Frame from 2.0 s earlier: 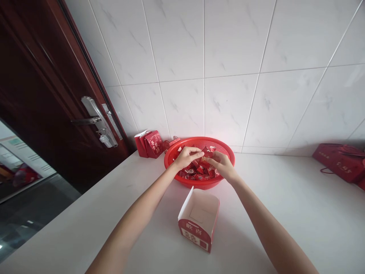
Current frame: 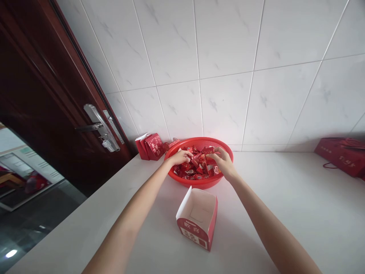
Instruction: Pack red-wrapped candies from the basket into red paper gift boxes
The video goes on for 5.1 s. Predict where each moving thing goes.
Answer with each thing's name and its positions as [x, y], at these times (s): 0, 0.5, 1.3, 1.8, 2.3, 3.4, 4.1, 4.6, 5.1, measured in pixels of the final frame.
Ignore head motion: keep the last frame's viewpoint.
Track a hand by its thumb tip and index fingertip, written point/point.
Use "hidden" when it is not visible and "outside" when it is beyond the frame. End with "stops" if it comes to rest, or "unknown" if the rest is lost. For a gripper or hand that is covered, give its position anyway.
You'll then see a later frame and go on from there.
bunch of red-wrapped candies: [209, 153] [209, 153] [209, 152] [211, 152] [212, 152] [219, 150] stops
left hand: [188, 162]/[193, 158] [201, 155]/[201, 147] [203, 156]/[205, 155] [200, 180]/[205, 179] [209, 154]/[209, 149] [200, 160]/[205, 155] [188, 152]/[191, 151] [189, 152]/[190, 156] [197, 161]/[205, 158]
right hand: [209, 154]/[212, 154] [205, 153]/[207, 153] [205, 154]/[206, 153] [208, 153]/[210, 152] [210, 149]/[212, 149] [220, 146]/[219, 149] stops

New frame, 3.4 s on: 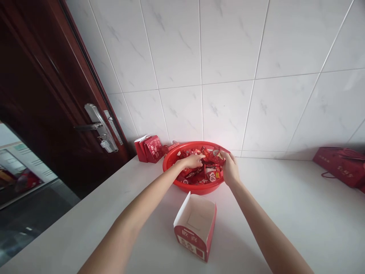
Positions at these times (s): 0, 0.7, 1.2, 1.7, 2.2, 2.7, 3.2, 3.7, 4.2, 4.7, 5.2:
left hand: [200, 164]/[205, 159] [188, 156]/[191, 155] [188, 156]/[190, 160] [196, 165]/[205, 163] [198, 166]/[199, 166] [199, 159]/[201, 156] [199, 158]/[203, 155] unknown

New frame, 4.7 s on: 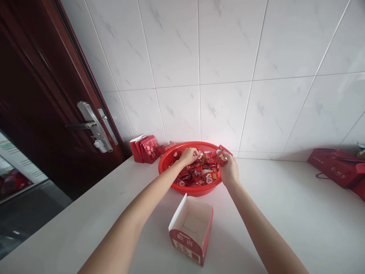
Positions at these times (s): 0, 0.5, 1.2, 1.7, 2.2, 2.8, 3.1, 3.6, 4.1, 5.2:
left hand: [195, 157]/[198, 158] [195, 155]/[201, 154] [209, 179]/[209, 171] [200, 163]/[203, 161] [203, 171]/[206, 174] [204, 177]/[209, 164] [204, 175]/[207, 164] [207, 174]/[202, 173] [199, 176]/[199, 174] [206, 154]/[202, 159]

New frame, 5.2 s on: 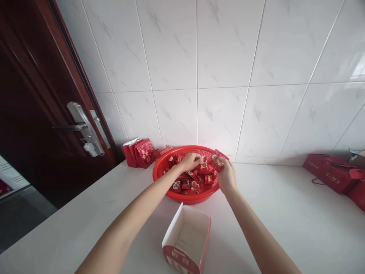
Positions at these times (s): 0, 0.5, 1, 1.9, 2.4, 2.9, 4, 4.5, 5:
left hand: [203, 159]/[199, 164] [201, 152]/[196, 156] unknown

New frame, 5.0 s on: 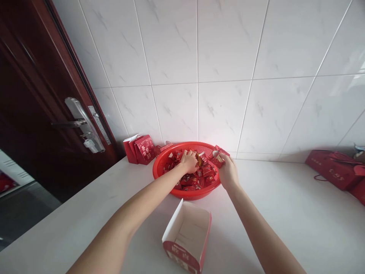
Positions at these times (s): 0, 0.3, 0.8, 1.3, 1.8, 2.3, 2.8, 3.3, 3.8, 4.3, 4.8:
bunch of red-wrapped candies: [219, 157] [219, 157] [219, 157] [218, 157] [218, 156] [218, 157] [216, 157] [211, 159] stops
dark red and silver wrapped candy: hidden hidden hidden hidden hidden hidden [200, 149] [199, 151] [201, 154] [200, 155] [202, 158]
left hand: [197, 168]/[196, 166] [195, 168]/[195, 167] [193, 170]/[193, 171] [193, 170]/[195, 172] [199, 163]/[200, 162] [200, 162]/[199, 166] [202, 149]/[202, 150] [198, 154]/[199, 152] [200, 159]/[202, 154] [200, 161]/[203, 151] [202, 164]/[206, 154]

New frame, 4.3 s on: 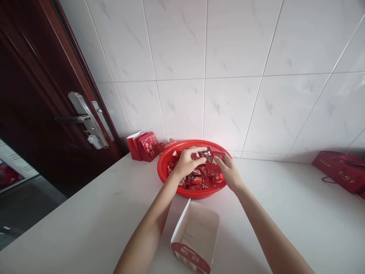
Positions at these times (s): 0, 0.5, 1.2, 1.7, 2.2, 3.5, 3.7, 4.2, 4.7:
left hand: [206, 159]/[209, 150] [209, 163]/[212, 153] [209, 163]/[211, 154] [211, 161]/[209, 159] [209, 159]/[208, 154] [209, 158]/[207, 160] [208, 156]/[207, 160] [198, 152]/[198, 167] [193, 173]/[188, 175]

